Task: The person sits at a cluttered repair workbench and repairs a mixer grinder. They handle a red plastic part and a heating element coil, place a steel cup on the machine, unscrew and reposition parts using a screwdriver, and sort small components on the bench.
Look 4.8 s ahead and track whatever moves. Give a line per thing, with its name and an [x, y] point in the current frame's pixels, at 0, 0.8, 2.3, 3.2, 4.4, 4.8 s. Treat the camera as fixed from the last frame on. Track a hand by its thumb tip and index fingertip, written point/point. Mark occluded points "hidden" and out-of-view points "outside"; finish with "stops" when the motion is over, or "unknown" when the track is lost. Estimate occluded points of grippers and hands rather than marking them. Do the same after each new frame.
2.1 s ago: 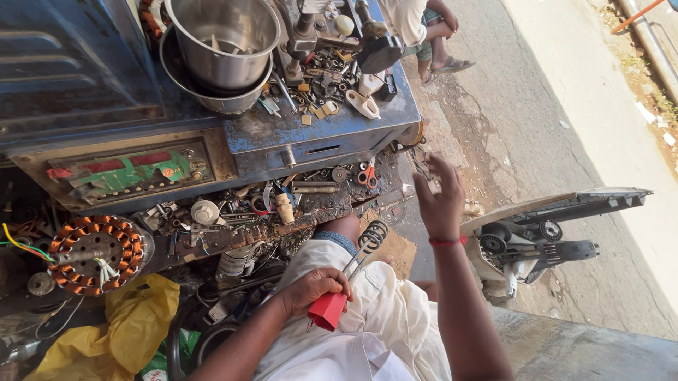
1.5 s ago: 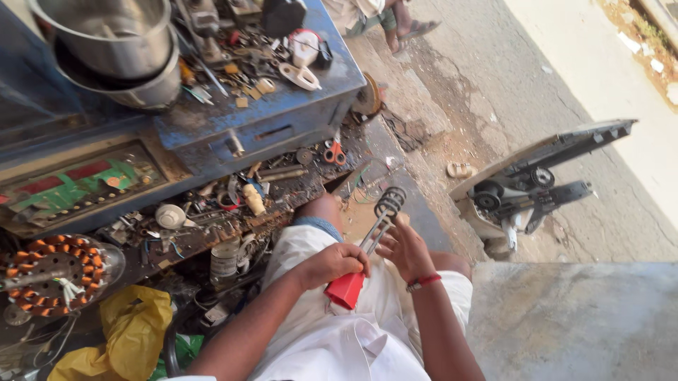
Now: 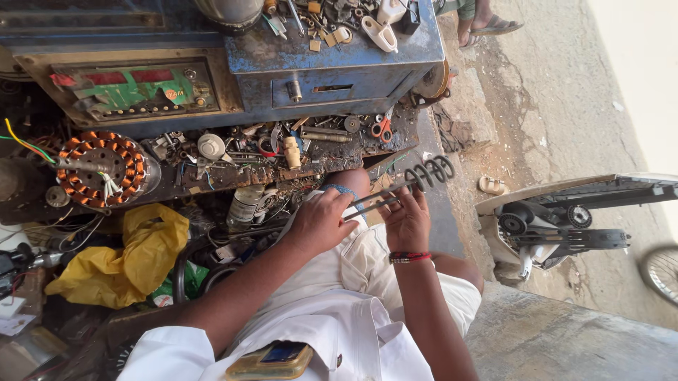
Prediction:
immersion heater coil with red handle: [371, 201] [382, 196] [504, 164] outside outside outside
left hand: [355, 224]/[350, 201] [350, 238]/[342, 205] [412, 31]/[412, 27] [354, 126]/[355, 94] [304, 186]/[303, 168] [297, 192]/[298, 176]
right hand: [405, 192]/[408, 181] [414, 187]/[420, 169] [488, 207]/[488, 181] outside outside [402, 1]/outside

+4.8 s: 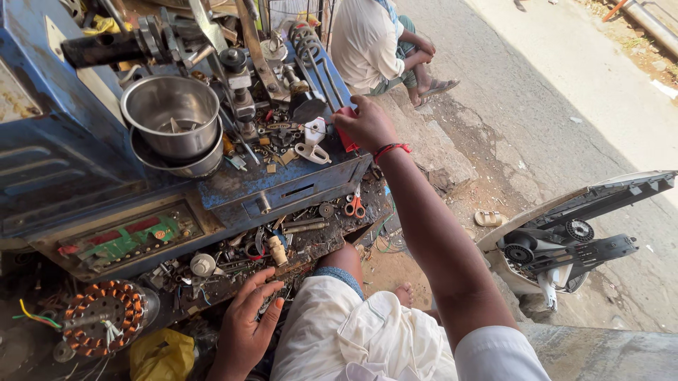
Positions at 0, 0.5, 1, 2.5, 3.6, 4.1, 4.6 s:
immersion heater coil with red handle: [327, 88] [330, 89] [332, 85] [343, 323] [291, 325] stops
left hand: [281, 300]/[279, 283] [280, 307]/[280, 292] [281, 310]/[281, 296] [342, 320]/[347, 283] [294, 325]/[294, 298] [285, 324]/[288, 294] [284, 325]/[284, 294]
right hand: [333, 118]/[353, 98] [352, 116]/[364, 105] [347, 116]/[358, 104] [371, 291]/[360, 269] [329, 336]/[330, 330] [332, 329]/[332, 320] [336, 322]/[331, 321]

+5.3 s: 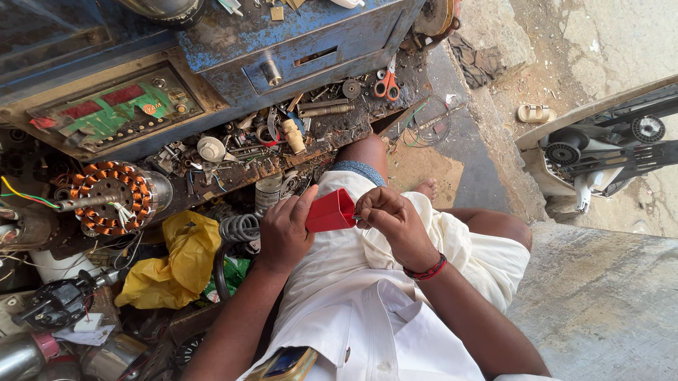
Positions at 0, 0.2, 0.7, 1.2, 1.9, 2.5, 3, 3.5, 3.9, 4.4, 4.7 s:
immersion heater coil with red handle: [318, 214] [317, 214] [316, 212] [317, 210] [312, 210] [311, 210] [312, 209] [323, 227] [342, 210] [446, 144] outside
left hand: [312, 213]/[312, 184] [312, 214]/[312, 184] [311, 212]/[311, 182] [314, 211]/[311, 181] [310, 213]/[306, 182] [312, 213]/[306, 183] [313, 215]/[307, 185] [342, 222]/[355, 193] [387, 224]/[392, 212] [410, 234]/[430, 209] [345, 214]/[347, 191]
right hand: [365, 214]/[366, 215] [363, 220]/[365, 215] [363, 215]/[363, 209] [365, 206]/[366, 206] [361, 207]/[353, 204] [352, 215]/[351, 209] [360, 208]/[360, 194] [374, 251]/[372, 198] [407, 258]/[410, 207] [474, 212]/[487, 178] [497, 72]/[496, 60]

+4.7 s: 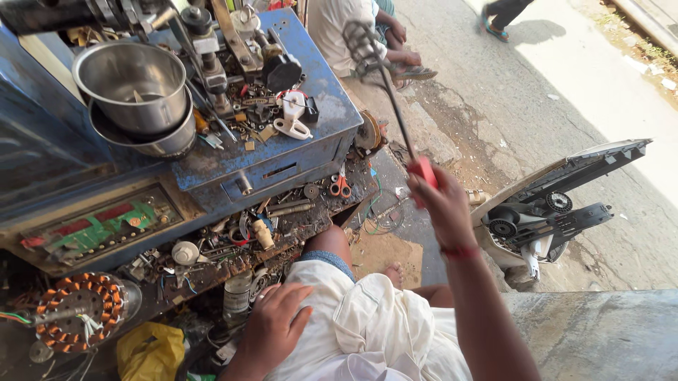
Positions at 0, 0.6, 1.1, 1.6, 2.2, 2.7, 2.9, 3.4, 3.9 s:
immersion heater coil with red handle: [397, 114] [312, 47] [303, 50] [299, 57] [299, 70] [304, 77] [311, 92] stops
left hand: [310, 309]/[310, 286] [286, 311]/[286, 291] [288, 310]/[288, 292] [291, 313]/[291, 294] [293, 313]/[291, 295] [294, 312]/[291, 294] [296, 313]/[291, 296] [293, 313]/[288, 294] [273, 304]/[267, 287]
right hand: [413, 181]/[412, 172] [313, 94]/[338, 99] [309, 93]/[331, 96] [327, 96]/[339, 88] [332, 97]/[345, 83] [345, 103]/[356, 88] [357, 104]/[364, 90] [373, 112]/[367, 114] [375, 139]/[376, 127]

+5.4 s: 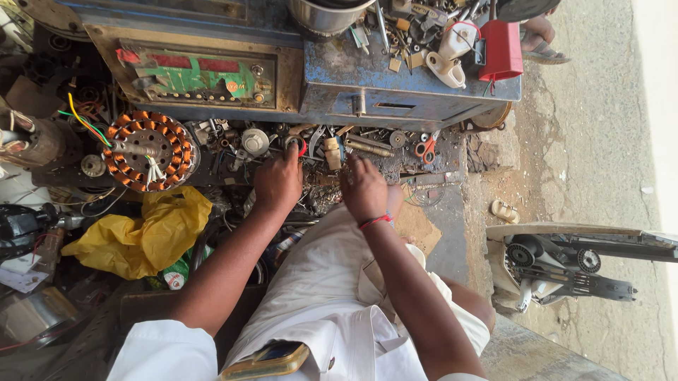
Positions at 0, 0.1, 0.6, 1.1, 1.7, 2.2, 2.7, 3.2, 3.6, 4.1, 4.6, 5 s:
left hand: [299, 165]/[293, 146] [299, 167]/[291, 145] [293, 213]/[286, 201] [258, 212]/[250, 204] [242, 173]/[231, 165] [239, 168]/[231, 162] [276, 216]/[268, 214] [221, 205]/[203, 202] [142, 191]/[137, 186] [145, 141]/[120, 138] [141, 135]/[135, 133] [122, 134]/[121, 132]
right hand: [341, 170]/[348, 151] [357, 172]/[366, 153] [373, 164]/[373, 142] [363, 170]/[362, 153] [340, 193]/[338, 182] stops

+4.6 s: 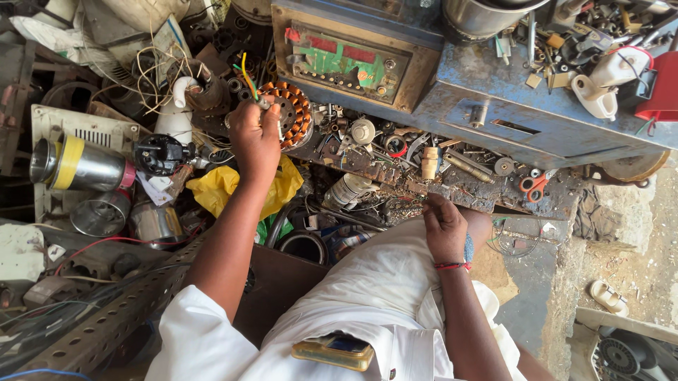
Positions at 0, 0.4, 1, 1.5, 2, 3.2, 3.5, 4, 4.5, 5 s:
copper-wound fan stator with shaft: [280, 114] [276, 114] [281, 112] [288, 112] [286, 109] [294, 107] stops
stacked steel mixer jars: [492, 15] [492, 15] [492, 15] [492, 15] [492, 15] [492, 15] outside outside outside outside
left hand: [276, 106]/[272, 104] [262, 102]/[263, 100] [272, 100]/[271, 101] [286, 104]/[277, 96] [287, 103]/[264, 86] [429, 88]/[382, 11] [506, 35]/outside [505, 20]/outside [492, 16]/outside [472, 4]/outside
right hand: [427, 207]/[428, 197] [426, 208]/[427, 197] [424, 208]/[425, 197] [423, 207]/[425, 197] [422, 204]/[425, 193] [431, 202]/[434, 190] [460, 206]/[464, 196] [473, 208]/[478, 195] [477, 209]/[483, 196] [469, 208]/[476, 195]

